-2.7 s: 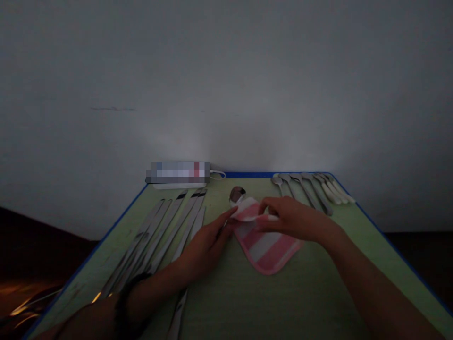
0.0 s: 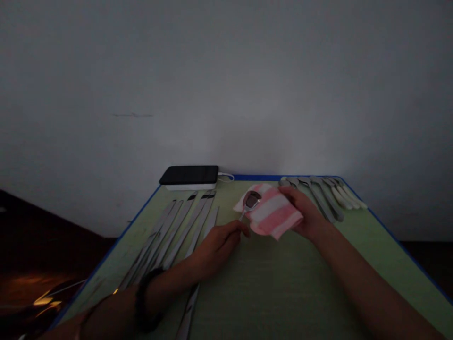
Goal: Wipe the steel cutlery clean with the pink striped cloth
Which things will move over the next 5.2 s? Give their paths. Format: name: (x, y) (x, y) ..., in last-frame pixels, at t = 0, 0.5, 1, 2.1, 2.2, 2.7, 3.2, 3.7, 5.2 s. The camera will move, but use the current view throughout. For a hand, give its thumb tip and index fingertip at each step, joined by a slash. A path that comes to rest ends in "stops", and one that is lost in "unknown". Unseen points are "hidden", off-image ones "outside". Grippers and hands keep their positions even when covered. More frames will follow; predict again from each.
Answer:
pink and white striped cloth: (270, 212) (248, 207) (255, 207) (262, 199) (263, 198) (257, 197) (255, 206) (255, 209) (252, 213)
steel spoon with broad bowl: (239, 224) (242, 243) (260, 242) (263, 233) (266, 232) (247, 227) (247, 230) (245, 227) (251, 218)
right hand: (275, 193)/(264, 201) (259, 205)/(253, 201) (262, 203)/(256, 200) (267, 202)/(267, 199) (267, 201)/(265, 197) (271, 200)/(267, 196) (265, 199)/(258, 200) (262, 203)/(258, 201) (261, 203)/(252, 213)

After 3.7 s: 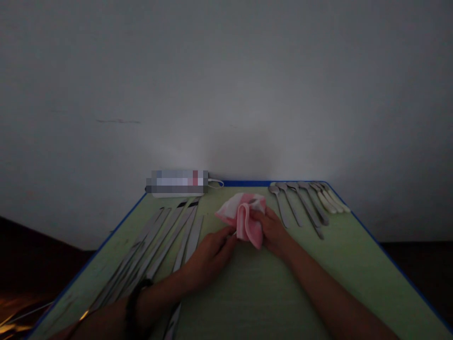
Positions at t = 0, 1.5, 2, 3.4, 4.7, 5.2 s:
pink and white striped cloth: (243, 216) (240, 220) (258, 207) (260, 196) (259, 206) (248, 241)
steel spoon with broad bowl: (233, 235) (239, 226) (247, 234) (232, 209) (225, 202) (246, 216)
left hand: (238, 239)/(245, 239) (239, 239)/(236, 257) (244, 253)/(236, 273) (228, 224)/(226, 247) (223, 219)/(222, 242) (236, 228)/(230, 260)
right hand: (250, 210)/(246, 208) (249, 210)/(241, 220) (267, 197)/(260, 200) (273, 187)/(259, 185) (267, 195)/(257, 199) (248, 218)/(238, 216)

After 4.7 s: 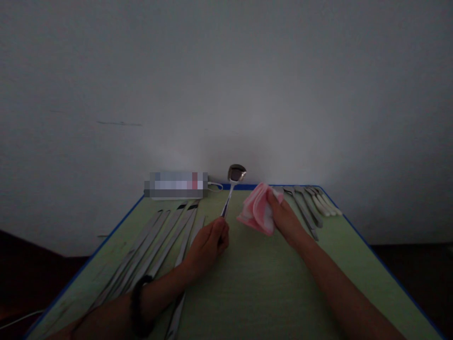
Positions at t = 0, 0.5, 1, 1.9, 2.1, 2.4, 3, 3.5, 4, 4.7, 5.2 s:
pink and white striped cloth: (259, 209) (249, 242) (258, 239) (258, 238) (259, 239) stops
steel spoon with broad bowl: (226, 205) (246, 218) (282, 200) (279, 208) (278, 208) (276, 211) (275, 215) (275, 214) (276, 210) (277, 207) (278, 207)
left hand: (224, 221)/(224, 243) (237, 229)/(231, 261) (242, 251)/(245, 248) (245, 254)/(254, 239) stops
right hand: (267, 198)/(256, 202) (250, 220)/(239, 218) (279, 194)/(279, 202) (280, 203)/(280, 204) (278, 205)/(279, 209) (274, 205)/(276, 208) (275, 209)/(277, 212) (273, 209)/(276, 213) (279, 214)/(280, 214) (278, 207)/(280, 208) (277, 209)/(281, 210)

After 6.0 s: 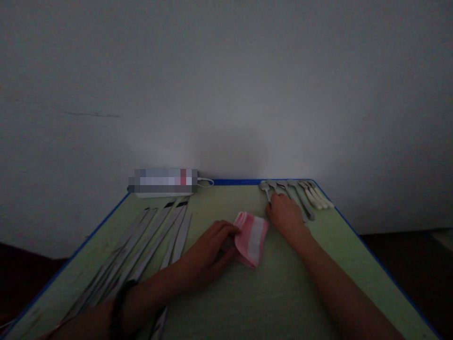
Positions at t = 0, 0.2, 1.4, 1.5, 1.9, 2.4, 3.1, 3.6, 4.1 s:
pink and white striped cloth: (251, 237) (248, 238) (232, 236) (229, 233) (230, 213) (232, 216) (241, 214) (248, 207) (252, 198)
steel table knife: (174, 263) (174, 263) (184, 290) (194, 271) (207, 242) (200, 249) (200, 243) (201, 247) (213, 227)
left hand: (235, 250)/(245, 238) (235, 246)/(240, 237) (202, 265)/(195, 275) (205, 254)/(199, 262) (213, 234)/(210, 235) (211, 237)/(210, 238) (207, 235)/(213, 221) (212, 236)/(217, 230) (216, 225)/(222, 229)
right hand: (271, 204)/(273, 204) (261, 203)/(265, 200) (238, 222)/(235, 219) (240, 222)/(236, 221) (238, 222)/(242, 199) (239, 219)/(238, 205) (244, 211)/(243, 205) (255, 202)/(256, 199) (260, 197)/(260, 190)

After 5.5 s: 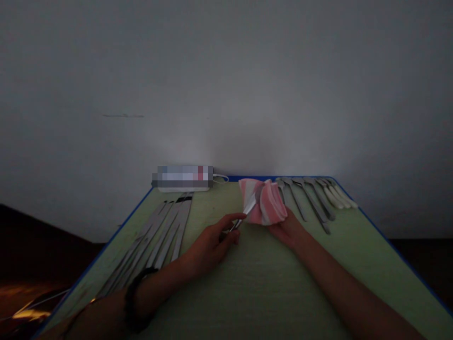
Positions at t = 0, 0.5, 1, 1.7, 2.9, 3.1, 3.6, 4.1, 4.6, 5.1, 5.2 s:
pink and white striped cloth: (263, 201) (251, 199) (253, 201) (256, 194) (251, 201) (261, 198) (256, 200) (267, 196) (281, 203) stops
steel table knife: (238, 222) (239, 227) (241, 226) (241, 218) (242, 224) (249, 224) (249, 227) (254, 222) (259, 227) stops
left hand: (238, 232)/(245, 218) (238, 232)/(234, 226) (238, 231)/(233, 230) (237, 226)/(231, 225) (241, 235)/(238, 248) (242, 242)/(245, 242) (242, 246)/(245, 246) (241, 246)/(246, 235) (242, 251)/(247, 239) (242, 244)/(247, 239) (241, 245)/(246, 240)
right hand: (267, 199)/(261, 194) (267, 196)/(259, 198) (262, 199)/(256, 198) (272, 193)/(264, 192) (261, 199)/(257, 197) (270, 194)/(265, 194) (265, 196)/(259, 199) (278, 190)/(272, 189) (284, 194)/(272, 201) stops

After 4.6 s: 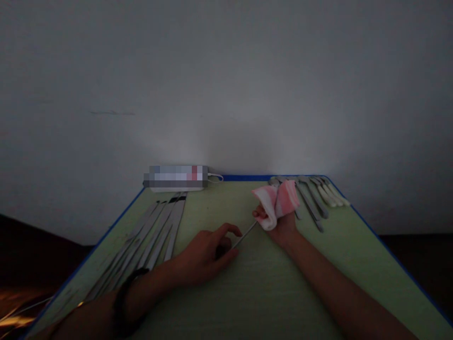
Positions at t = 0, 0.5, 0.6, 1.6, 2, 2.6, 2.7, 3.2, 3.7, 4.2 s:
left hand: (236, 251)/(242, 238) (236, 244)/(241, 239) (235, 244)/(241, 240) (234, 247)/(230, 256) (233, 247)/(230, 257) stops

